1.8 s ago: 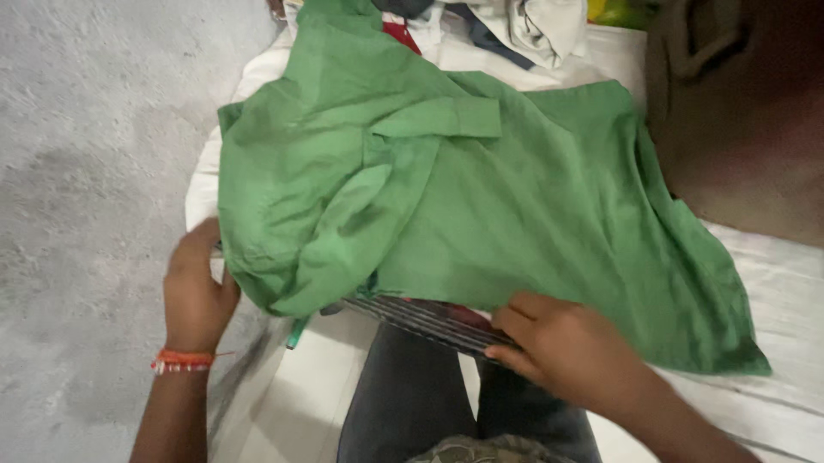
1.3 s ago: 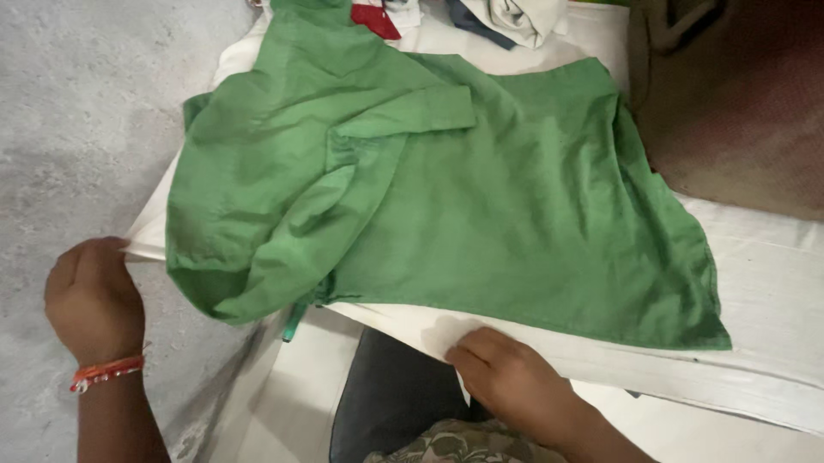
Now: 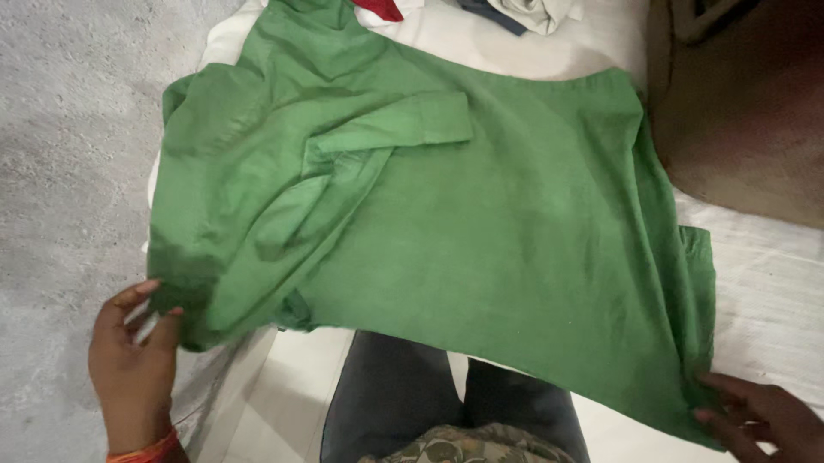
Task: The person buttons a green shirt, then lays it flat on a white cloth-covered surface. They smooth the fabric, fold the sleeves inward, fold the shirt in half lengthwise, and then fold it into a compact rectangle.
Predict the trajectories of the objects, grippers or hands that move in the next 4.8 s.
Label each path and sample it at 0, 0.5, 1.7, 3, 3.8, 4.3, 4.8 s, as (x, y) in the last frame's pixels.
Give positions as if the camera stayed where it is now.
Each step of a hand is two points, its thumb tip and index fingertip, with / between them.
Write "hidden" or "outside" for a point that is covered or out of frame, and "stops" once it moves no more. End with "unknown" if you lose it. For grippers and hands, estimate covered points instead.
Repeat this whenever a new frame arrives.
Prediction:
green shirt: (431, 212) (429, 213) (426, 216) (440, 202) (421, 201) (411, 205) (431, 208)
left hand: (168, 310)/(144, 284) (302, 113)/(277, 72) (319, 25)/outside (446, 287)/(449, 275) (293, 101)/(268, 72) (295, 98)/(267, 68) (366, 78)/(354, 49)
right hand: (706, 411)/(706, 382) (539, 178)/(544, 123) (552, 180)/(581, 130) (565, 170)/(590, 126) (516, 151)/(529, 110) (557, 110)/(585, 82) (529, 124)/(552, 86)

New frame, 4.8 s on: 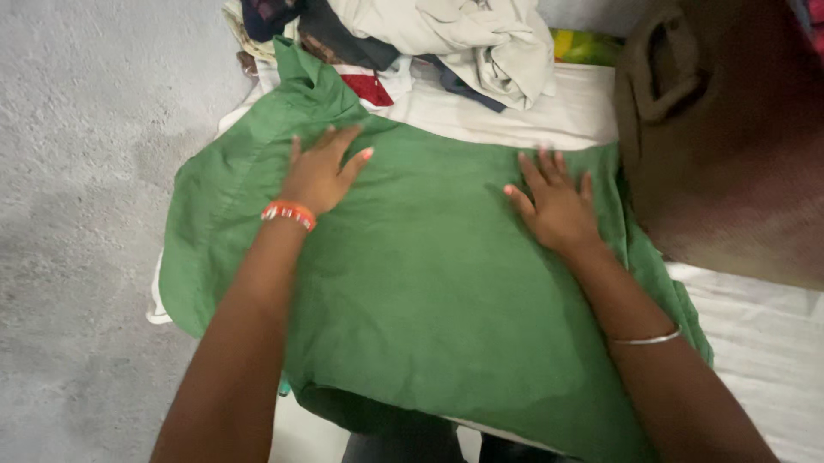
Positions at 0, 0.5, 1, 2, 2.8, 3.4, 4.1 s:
green shirt: (425, 270) (407, 263) (425, 262) (423, 255) (407, 266) (422, 238) (419, 237)
left hand: (360, 156)/(348, 130) (349, 141)/(338, 105) (429, 207)/(414, 166) (433, 231)/(411, 183) (286, 285)/(259, 253) (214, 320)/(235, 304) (99, 282)/(104, 264)
right hand: (511, 190)/(529, 155) (503, 198)/(521, 161) (510, 197)/(529, 160) (537, 276)/(565, 227) (643, 391)/(668, 340) (677, 434)/(671, 380) (706, 356)/(724, 350)

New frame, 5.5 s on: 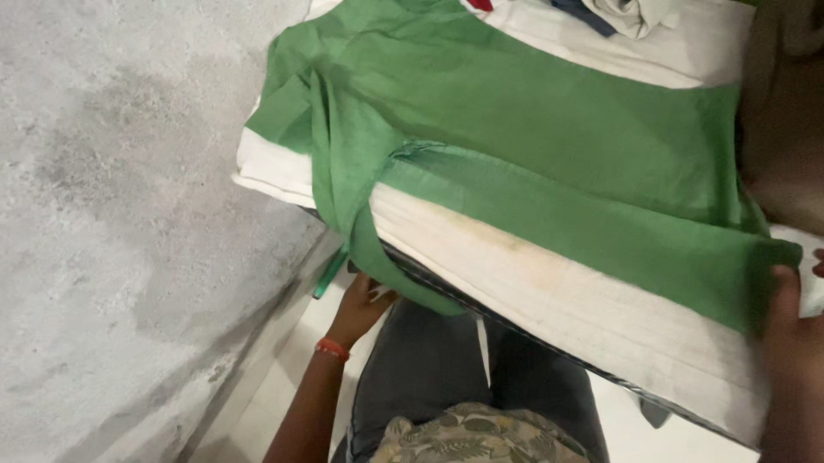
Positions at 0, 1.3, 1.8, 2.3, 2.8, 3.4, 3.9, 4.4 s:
green shirt: (502, 148) (520, 185) (504, 168) (507, 155) (490, 156) (500, 159) (499, 151) (502, 147)
left hand: (392, 292)/(385, 263) (359, 223)/(350, 212) (358, 185)/(355, 179) (332, 112)/(339, 108) (293, 95)/(305, 100) (298, 130)/(292, 128) (303, 151)/(308, 98) (340, 135)/(344, 67)
right hand: (786, 288)/(810, 286) (623, 429)/(619, 316) (685, 321)/(694, 261) (777, 286)/(767, 263) (750, 297)/(771, 259) (800, 280)/(814, 264) (626, 281)/(654, 227) (630, 279)/(654, 226)

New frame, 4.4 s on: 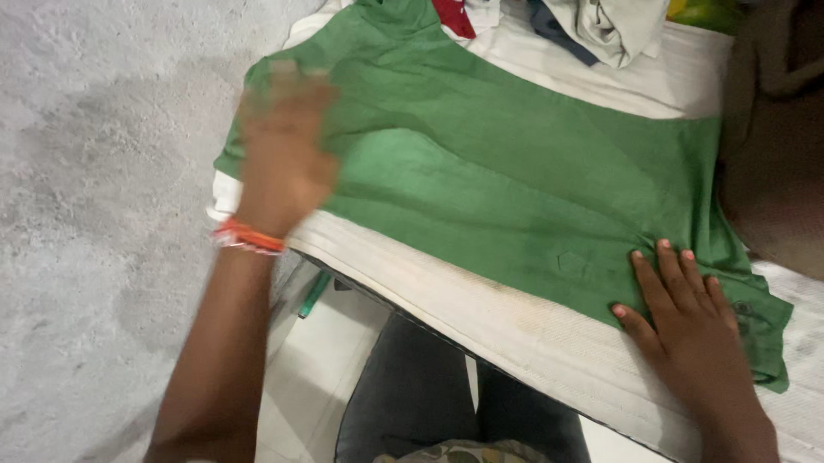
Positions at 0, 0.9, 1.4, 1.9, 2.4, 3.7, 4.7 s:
green shirt: (489, 174) (485, 170) (486, 161) (486, 167) (473, 185) (469, 192) (460, 190)
left hand: (324, 155)/(329, 88) (253, 178)/(259, 147) (228, 134)/(227, 79) (465, 115)/(467, 128) (414, 62)/(434, 86) (328, 49)/(409, 54) (295, 35)/(347, 29)
right hand: (615, 309)/(640, 256) (626, 313)/(649, 260) (628, 316)/(649, 259) (629, 276)/(638, 229) (451, 37)/outside (405, 56)/(382, 6) (663, 133)/(658, 127)

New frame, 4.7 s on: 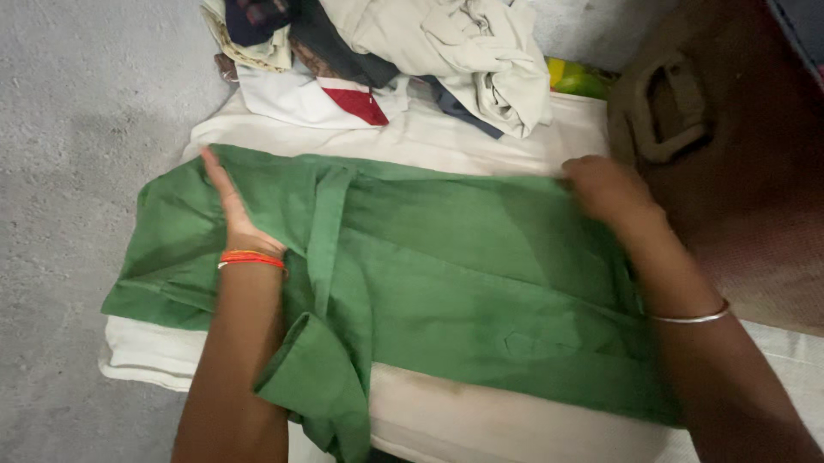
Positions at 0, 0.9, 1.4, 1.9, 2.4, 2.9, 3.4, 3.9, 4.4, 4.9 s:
green shirt: (406, 270) (404, 283) (414, 275) (403, 279) (404, 282) (393, 279) (389, 277) (406, 278) stops
left hand: (200, 154)/(258, 133) (226, 174)/(280, 173) (199, 182)/(224, 180) (192, 191)/(218, 180) (191, 201)/(216, 184) (181, 195)/(204, 184) (161, 201)/(179, 189) (204, 181)/(226, 180) (218, 167)/(178, 167) (180, 157)/(151, 146)
right hand: (574, 183)/(569, 178) (636, 297)/(597, 246) (640, 302)/(660, 280) (616, 252)/(618, 235) (614, 265)/(619, 260) (567, 292)/(585, 251) (554, 283)/(596, 239) (568, 289)/(590, 244) (575, 292)/(596, 249) (569, 298)/(586, 254)

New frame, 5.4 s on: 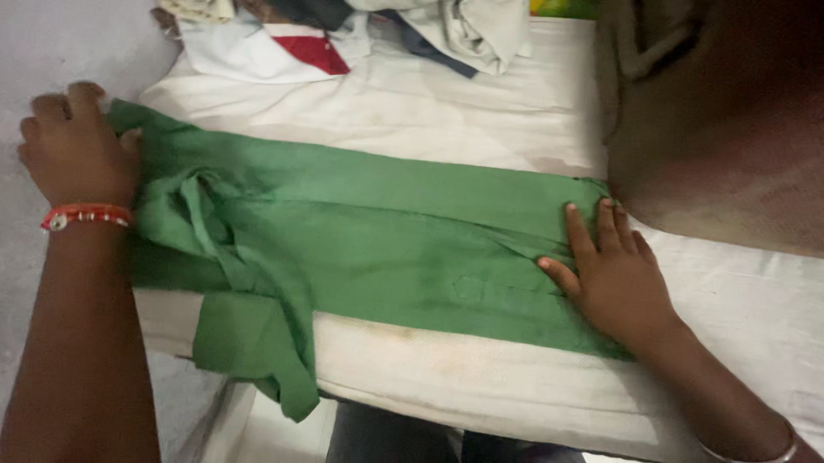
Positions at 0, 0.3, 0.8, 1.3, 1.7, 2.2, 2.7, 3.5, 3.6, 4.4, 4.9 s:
green shirt: (360, 238) (356, 231) (360, 229) (358, 221) (363, 230) (358, 238) (374, 257) (370, 315) (362, 307) (398, 262) (399, 230)
left hand: (132, 132)/(94, 106) (312, 136)/(315, 105) (295, 145)/(281, 140) (294, 136)/(282, 112) (327, 155)/(323, 125) (463, 297)/(479, 241) (271, 340)/(198, 295) (332, 403)/(312, 380) (285, 380)/(255, 352) (244, 206)/(198, 177) (156, 178)/(140, 139)
right hand: (542, 262)/(575, 203) (582, 196)/(581, 181) (596, 192)/(599, 160) (539, 221)/(582, 169) (572, 296)/(575, 261) (582, 298)/(584, 253) (619, 335)/(624, 288) (409, 374)/(410, 334) (521, 339)/(540, 307) (666, 337)/(663, 239) (698, 257)/(703, 211)

